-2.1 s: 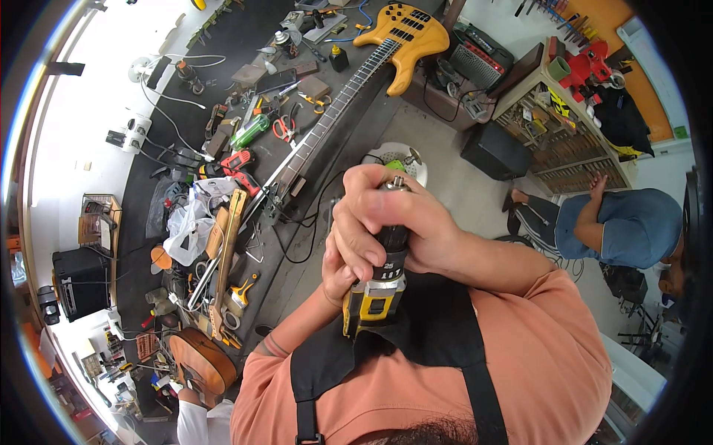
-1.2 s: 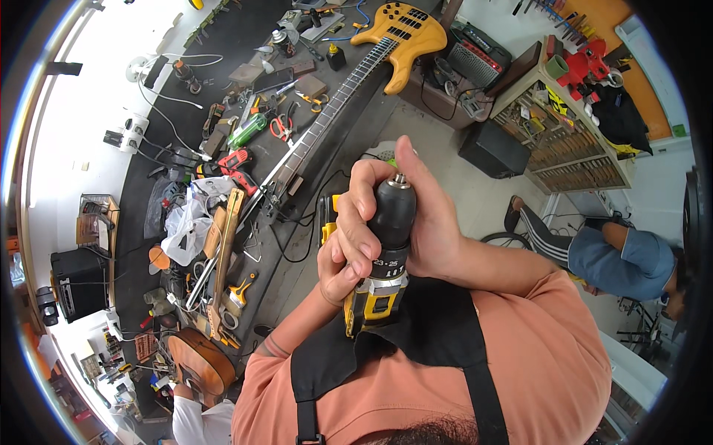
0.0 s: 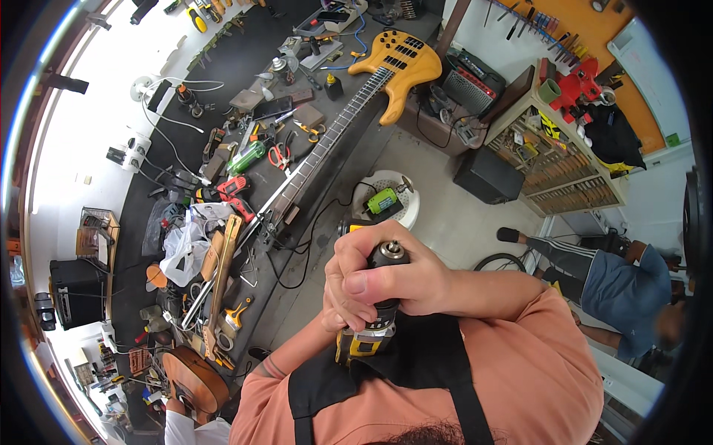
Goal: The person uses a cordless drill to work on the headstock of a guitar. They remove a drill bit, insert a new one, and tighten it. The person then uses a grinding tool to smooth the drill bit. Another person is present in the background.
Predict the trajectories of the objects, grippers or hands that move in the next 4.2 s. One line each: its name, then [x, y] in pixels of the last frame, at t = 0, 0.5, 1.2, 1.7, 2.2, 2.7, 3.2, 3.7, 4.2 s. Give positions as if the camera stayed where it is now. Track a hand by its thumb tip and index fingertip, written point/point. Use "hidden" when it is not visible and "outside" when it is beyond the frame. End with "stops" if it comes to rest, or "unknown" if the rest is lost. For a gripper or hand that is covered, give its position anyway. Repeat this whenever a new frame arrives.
yellow and black cordless drill: [370, 317] [429, 257] [437, 201] [374, 207] [407, 239] [455, 283] [472, 286] [483, 285] [489, 283]
black-handled pliers: [287, 141] [287, 141] [287, 141] [293, 141] [306, 240] [339, 292] [410, 225] [397, 183] [436, 209]
left hand: [364, 291]/[371, 281] [429, 239]/[422, 224] [282, 179]/[274, 165] [303, 155]/[294, 133] [279, 239]/[290, 230] [322, 313]/[325, 294] [388, 237]/[396, 215] [394, 220]/[403, 200] [409, 219]/[418, 198]
right hand: [349, 285]/[371, 292] [437, 190]/[411, 197] [438, 170]/[434, 162] [357, 183]/[370, 177] [381, 215]/[387, 204] [429, 280]/[418, 252] [448, 280]/[431, 252] [463, 273]/[446, 248] [473, 267]/[456, 243]

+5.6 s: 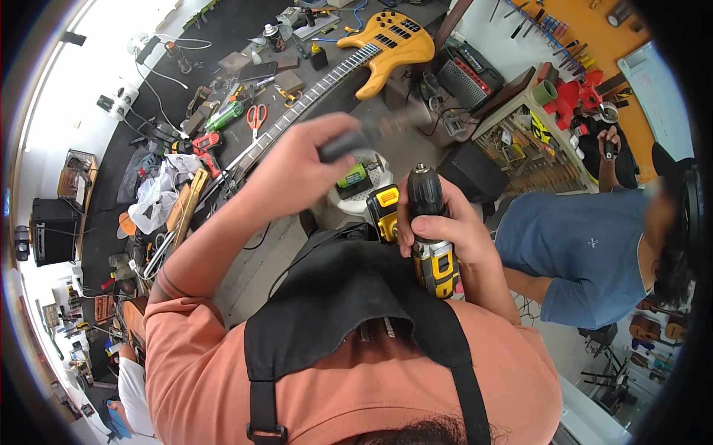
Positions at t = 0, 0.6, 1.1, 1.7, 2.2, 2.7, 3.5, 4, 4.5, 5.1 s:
yellow and black cordless drill: [430, 249] [430, 247] [425, 224] [427, 183] [364, 83] [362, 101] [339, 139] [378, 99] [396, 126] [459, 175]
black-handled pliers: [368, 136] [378, 163] [312, 189] hidden hidden hidden hidden hidden hidden hidden
left hand: [351, 158]/[364, 140] [350, 180]/[365, 149] [321, 198]/[315, 188] [248, 136]/[232, 122] [381, 113]/[356, 75] [375, 120]/[326, 104] [328, 159]/[309, 167] [377, 111]/[351, 128] [400, 143]/[365, 164] [474, 197]/[437, 221]
right hand: [415, 226]/[403, 200] [411, 226]/[399, 200] [435, 178]/[412, 178] [464, 115]/[438, 125] [381, 30]/[365, 42] [331, 31]/[348, 42] unknown

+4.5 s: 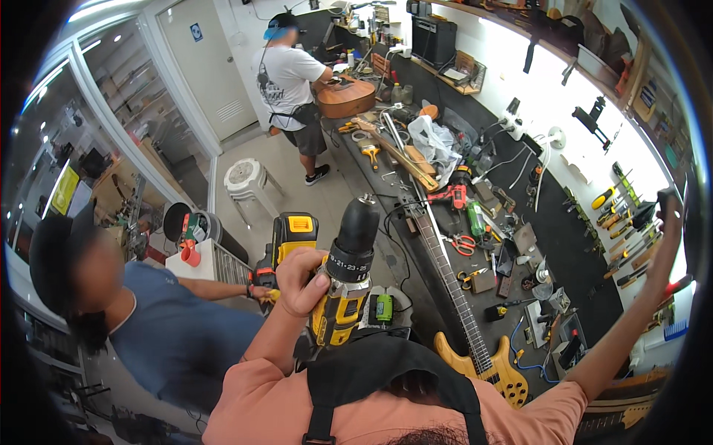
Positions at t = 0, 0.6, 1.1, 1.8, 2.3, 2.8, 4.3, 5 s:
yellow and black cordless drill: [341, 289] [291, 308] [272, 318] [266, 318] [246, 308] [253, 306] [367, 310] [368, 309]
small dark block-shaped tool: [666, 201] [391, 108] [345, 122] [335, 124] [324, 121] [319, 112] hidden hidden
left hand: [324, 279]/[327, 258] [273, 303]/[277, 279] [252, 314]/[256, 292] [241, 317]/[244, 293] [215, 305]/[227, 286] [225, 300]/[238, 282] [346, 305]/[367, 291] [345, 299]/[364, 282]
right hand: [667, 207]/[671, 200] [381, 108]/[390, 106] [335, 114]/[347, 114] [330, 129]/[338, 121] [321, 126]/[330, 115] [319, 112]/[326, 107] [368, 255]/[379, 268] [363, 246]/[369, 261]

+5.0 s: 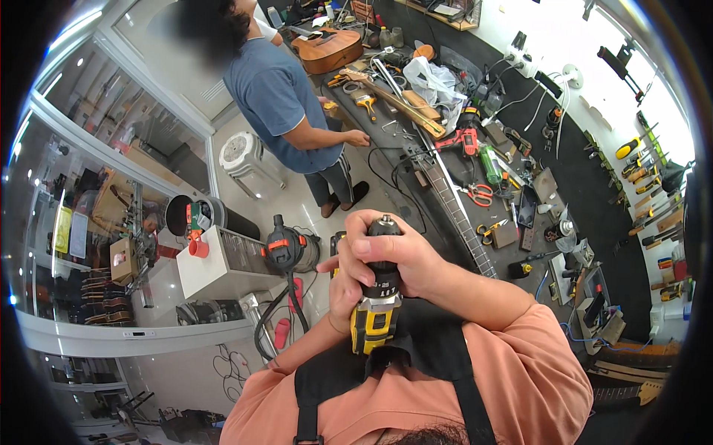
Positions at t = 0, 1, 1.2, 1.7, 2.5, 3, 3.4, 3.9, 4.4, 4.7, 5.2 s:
yellow and black cordless drill: [378, 305] [385, 325] [381, 326] [324, 315] [289, 302] [294, 313] [311, 303] [319, 299] [330, 291] stops
green grinder with sanding disc: [400, 267] [400, 267] [400, 267] [400, 267] [404, 268] [391, 263] [382, 263] [392, 264] [395, 260] stops
left hand: [352, 289]/[373, 261] [361, 307]/[380, 284] [355, 304]/[375, 280] [324, 313]/[303, 295] [287, 302]/[287, 290] [293, 315]/[291, 299] [301, 289]/[313, 295] [320, 300]/[321, 284] [327, 288]/[332, 281] [334, 290]/[330, 282] [334, 289]/[330, 279]
right hand: [357, 243]/[369, 257] [364, 272]/[378, 278] [369, 270]/[368, 268] [419, 239]/[418, 233] [394, 268]/[414, 271] [385, 255]/[404, 270] [377, 251]/[383, 243] [383, 251]/[385, 251] [388, 251]/[391, 247] stops

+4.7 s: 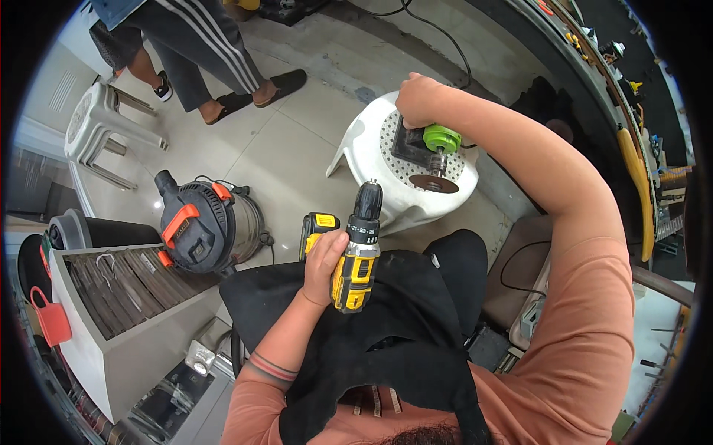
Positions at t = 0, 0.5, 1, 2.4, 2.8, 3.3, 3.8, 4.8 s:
yellow and black cordless drill: [355, 256] [353, 253] [353, 253] [360, 246] [360, 241] [364, 245] stops
left hand: [351, 252]/[345, 233] [349, 250]/[340, 228] [351, 252]/[341, 229] [348, 232]/[346, 212] [339, 229]/[350, 219] [345, 229]/[354, 221] [348, 232]/[356, 222] [349, 238]/[356, 220]
right hand: [411, 126]/[420, 115] [413, 125]/[419, 112] [408, 125]/[414, 110] [382, 224]/[367, 213] [379, 222]/[359, 203] [383, 225]/[364, 199] [385, 226]/[364, 200] unknown

